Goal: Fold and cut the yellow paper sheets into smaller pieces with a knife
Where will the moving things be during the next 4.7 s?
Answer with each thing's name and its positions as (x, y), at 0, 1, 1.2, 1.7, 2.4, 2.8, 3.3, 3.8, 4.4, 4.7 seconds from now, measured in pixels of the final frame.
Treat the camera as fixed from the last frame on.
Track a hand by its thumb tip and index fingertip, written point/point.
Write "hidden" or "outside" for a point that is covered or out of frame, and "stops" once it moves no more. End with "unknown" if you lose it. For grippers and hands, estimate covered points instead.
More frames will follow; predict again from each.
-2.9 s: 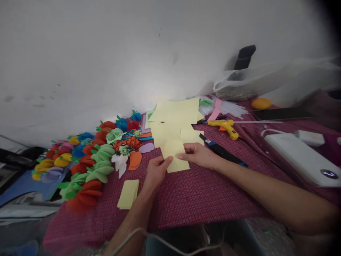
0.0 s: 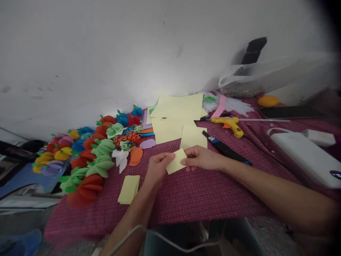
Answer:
small yellow paper piece: (176, 162) (180, 163) (183, 165) (186, 161) (182, 155) (179, 153) (177, 163) (184, 169) (184, 170) (187, 166)
left hand: (175, 155)/(177, 157) (176, 156)/(178, 159) (180, 157)/(181, 161) (176, 156)/(178, 161) (177, 156)/(179, 163) (175, 154)/(177, 160) (176, 155)/(176, 159) (181, 159)/(180, 163) stops
right hand: (181, 162)/(185, 166) (185, 150)/(186, 152) (182, 155)/(184, 158) (188, 149)/(190, 152) (187, 148)/(190, 151) (186, 155)/(191, 159) (183, 163)/(189, 168) (184, 157)/(186, 159) (184, 157)/(184, 161) (186, 154)/(188, 158)

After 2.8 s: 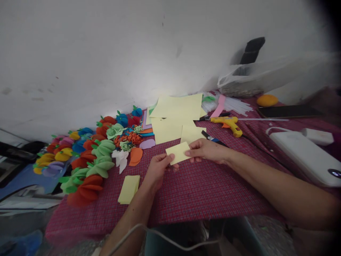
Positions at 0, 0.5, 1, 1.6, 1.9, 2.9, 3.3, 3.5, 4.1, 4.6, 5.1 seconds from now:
small yellow paper piece: (178, 153) (176, 163) (184, 168) (184, 170) (186, 166) (184, 174) (180, 170) (179, 172) (185, 167) (191, 166) (191, 165)
left hand: (175, 154)/(177, 160) (175, 155)/(175, 159) (180, 159)/(180, 163) (182, 160)/(182, 164) (180, 159)/(179, 165) (184, 163)/(184, 169) (179, 160)/(180, 166) (179, 161)/(181, 166) (180, 160)/(181, 167) stops
right hand: (185, 155)/(190, 159) (182, 163)/(188, 168) (184, 157)/(185, 159) (183, 157)/(184, 161) (185, 154)/(187, 158) (182, 161)/(185, 164) (185, 151)/(187, 155) (180, 158)/(184, 160) (184, 155)/(186, 159) (183, 157)/(183, 160) (186, 148)/(187, 152)

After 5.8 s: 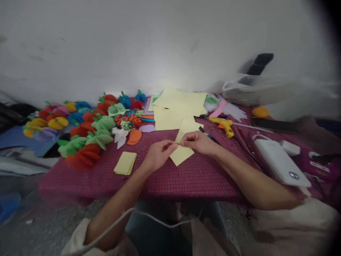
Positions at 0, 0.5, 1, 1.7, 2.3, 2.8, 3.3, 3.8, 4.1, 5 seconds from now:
small yellow paper piece: (181, 154) (156, 164) (129, 162) (124, 165) (125, 164) (126, 150) stops
left hand: (175, 145)/(176, 149) (150, 159)/(155, 165) (101, 167)/(102, 157) (120, 175)/(126, 168) (120, 179)/(125, 168) (119, 175)/(126, 167) (132, 165)/(132, 152) (136, 166)/(137, 153) (128, 171)/(127, 153) (124, 163)/(130, 155)
right hand: (181, 144)/(183, 147) (162, 150)/(161, 150) (129, 152)/(132, 153) (123, 156)/(123, 156) (123, 164)/(123, 154) (126, 164)/(122, 158) unknown

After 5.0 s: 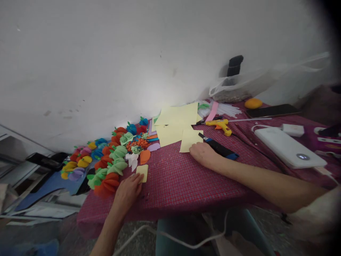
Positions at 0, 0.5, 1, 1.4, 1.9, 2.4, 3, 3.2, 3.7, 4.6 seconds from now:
medium yellow paper sheet: (191, 140) (181, 131) (166, 155) (169, 153) (174, 155) (177, 160) stops
left hand: (140, 183)/(144, 175) (149, 160)/(157, 157) unknown
right hand: (194, 152)/(194, 154) (185, 143)/(185, 144) (171, 172)/(173, 168) (175, 150)/(175, 150) (175, 149)/(173, 152) (178, 150)/(175, 150) (180, 151)/(175, 153) (179, 151)/(175, 153) (178, 151)/(177, 152) (176, 151)/(173, 149)

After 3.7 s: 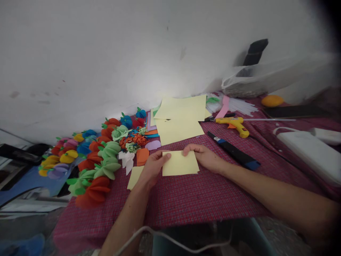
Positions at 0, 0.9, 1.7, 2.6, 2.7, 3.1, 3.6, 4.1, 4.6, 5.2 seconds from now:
medium yellow paper sheet: (180, 164) (178, 163) (182, 172) (177, 169) (177, 169) (181, 161) (178, 161) (183, 165) (184, 164) (184, 157)
left hand: (172, 154)/(172, 153) (169, 152)/(168, 157) (178, 160)/(179, 160) (172, 155)/(171, 160) (173, 155)/(171, 160) (160, 146)/(172, 151) (172, 156)/(174, 154) (169, 157)/(170, 156) (167, 157)/(168, 158) (160, 151)/(164, 148)
right hand: (186, 155)/(185, 156) (185, 155)/(179, 151) (184, 156)/(186, 162) (186, 154)/(182, 154) (186, 154)/(181, 154) (186, 151)/(187, 153) (186, 155)/(185, 155) (191, 153)/(187, 152) (191, 153)/(190, 151) (193, 149)/(191, 149)

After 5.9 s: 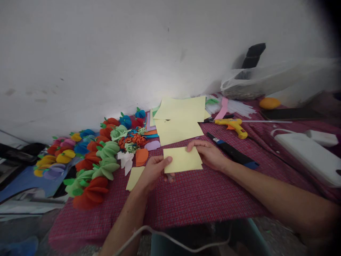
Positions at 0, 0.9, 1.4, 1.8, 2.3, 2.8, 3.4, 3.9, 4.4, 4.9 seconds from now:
medium yellow paper sheet: (183, 160) (173, 152) (174, 150) (173, 148) (173, 149) (175, 152) (175, 185) (178, 191) (179, 195) (180, 197)
left hand: (172, 157)/(173, 167) (165, 153)/(168, 158) (162, 149)/(168, 152) (173, 155)/(175, 152) (173, 154)/(175, 152) (174, 155)/(175, 152) (176, 171)/(179, 173) (181, 176)/(178, 185) (184, 174)/(183, 185) (184, 168)/(182, 182)
right hand: (193, 150)/(189, 151) (188, 153)/(189, 160) (186, 155)/(191, 161) (185, 154)/(188, 161) (184, 156)/(187, 162) (184, 160)/(185, 164) (190, 183)/(191, 187) (193, 187)/(194, 190) (194, 191)/(196, 194) (195, 193)/(197, 195)

